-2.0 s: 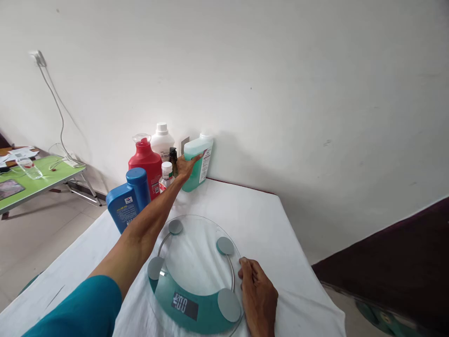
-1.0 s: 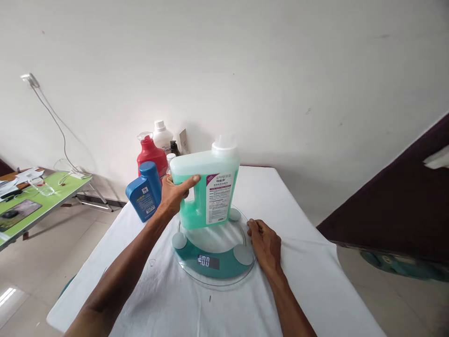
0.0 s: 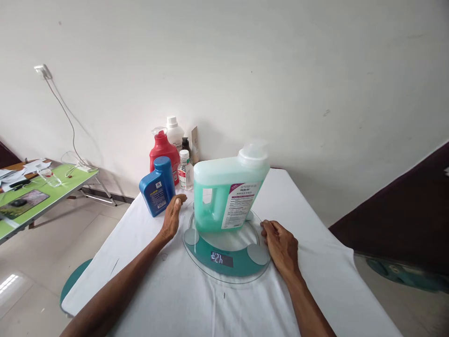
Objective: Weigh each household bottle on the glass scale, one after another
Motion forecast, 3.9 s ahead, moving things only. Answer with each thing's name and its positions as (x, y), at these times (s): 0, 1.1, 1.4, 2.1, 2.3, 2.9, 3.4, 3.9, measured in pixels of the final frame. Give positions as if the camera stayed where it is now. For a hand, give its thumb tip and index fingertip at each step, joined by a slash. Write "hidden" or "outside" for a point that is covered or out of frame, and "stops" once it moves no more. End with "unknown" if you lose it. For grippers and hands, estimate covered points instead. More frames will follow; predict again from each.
left hand: (178, 197)/(187, 200) (174, 197)/(184, 200) (175, 198)/(185, 201) (175, 198)/(185, 202) (175, 198)/(185, 202) (175, 198)/(185, 202) (175, 198)/(185, 202) (194, 198)/(191, 187)

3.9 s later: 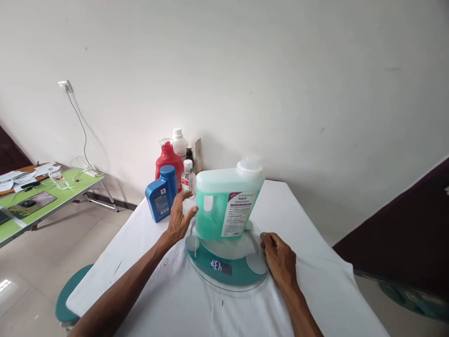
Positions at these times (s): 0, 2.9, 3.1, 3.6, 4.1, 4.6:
blue plastic oil bottle: (161, 195) (161, 195) (165, 196) (159, 194) (214, 203) (232, 209)
left hand: (196, 205)/(194, 195) (163, 194)/(145, 188) (167, 193)/(155, 188) (160, 189)/(151, 189) (216, 200)/(206, 192) (235, 211)/(222, 200)

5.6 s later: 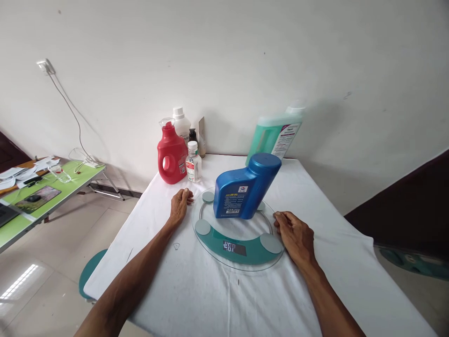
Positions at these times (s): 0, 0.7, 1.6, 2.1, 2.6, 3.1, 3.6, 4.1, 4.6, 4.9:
blue plastic oil bottle: (243, 189) (243, 189) (243, 189) (243, 189) (243, 189) (243, 189) (243, 189) (247, 179) (282, 151) (295, 150)
left hand: (187, 186)/(192, 196) (191, 188)/(193, 198) (193, 194)/(193, 200) (193, 193)/(193, 199) (192, 189)/(192, 199) (195, 188)/(192, 189) (247, 196)/(228, 180) (250, 175)/(233, 171) (294, 150)/(273, 144) (304, 152)/(286, 146)
right hand: (276, 213)/(273, 222) (276, 213)/(273, 221) (277, 213)/(274, 221) (277, 213)/(274, 221) (277, 213)/(274, 220) (277, 213)/(275, 221) (280, 211)/(276, 220) (283, 209)/(279, 222) (286, 209)/(283, 224) (286, 209)/(282, 224)

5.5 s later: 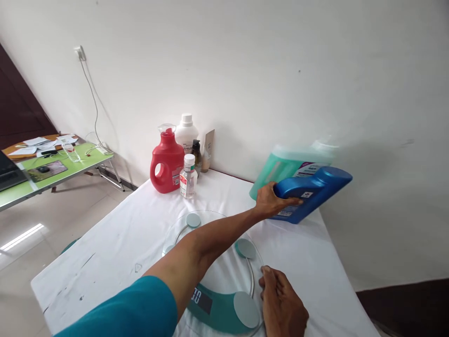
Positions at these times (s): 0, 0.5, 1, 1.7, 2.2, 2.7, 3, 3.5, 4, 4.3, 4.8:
red detergent jug: (168, 164) (168, 164) (165, 164) (133, 177) (218, 221) (226, 222) stops
left hand: (305, 205)/(287, 190) (166, 161)/(156, 155) (165, 158)/(156, 168) (113, 174)/(103, 187) (207, 221)/(184, 221) (217, 226)/(197, 226) (185, 207)/(186, 208) (171, 202)/(173, 210) (171, 204)/(173, 211) stops

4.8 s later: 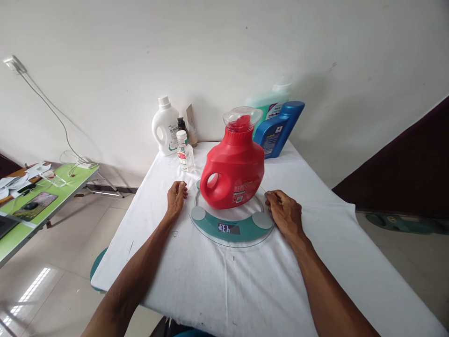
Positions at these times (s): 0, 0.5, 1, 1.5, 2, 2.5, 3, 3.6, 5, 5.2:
red detergent jug: (232, 168) (232, 168) (232, 168) (232, 168) (232, 168) (232, 168) (232, 168) (232, 176) (296, 139) (294, 139)
left hand: (184, 179)/(186, 187) (184, 180)/(187, 188) (185, 180)/(187, 188) (185, 180)/(187, 188) (186, 181)/(187, 189) (186, 181)/(187, 189) (184, 180)/(187, 188) (217, 165)/(214, 180) (296, 119)/(273, 142) unknown
right hand: (267, 193)/(265, 200) (267, 193)/(265, 200) (266, 193)/(264, 199) (266, 194)/(264, 200) (266, 194)/(264, 199) (266, 194)/(264, 199) (267, 194)/(265, 199) (272, 193)/(268, 204) (284, 189)/(274, 199) (283, 189)/(273, 201)

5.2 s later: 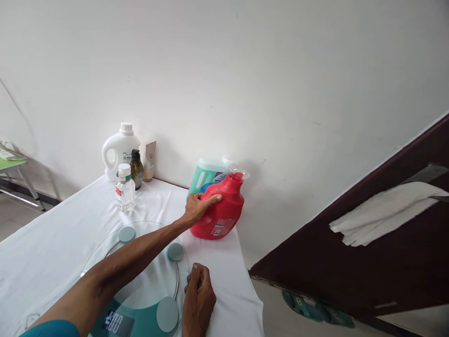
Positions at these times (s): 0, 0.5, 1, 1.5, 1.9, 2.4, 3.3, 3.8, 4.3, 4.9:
small clear bottle with white cap: (125, 188) (125, 188) (125, 188) (129, 183) (125, 183) (153, 225) (160, 234) stops
right hand: (198, 263)/(189, 272) (196, 263)/(193, 270) (193, 261)/(192, 269) (191, 261)/(189, 269) (189, 259)/(186, 267) (188, 259)/(184, 267) (184, 261)/(183, 268) stops

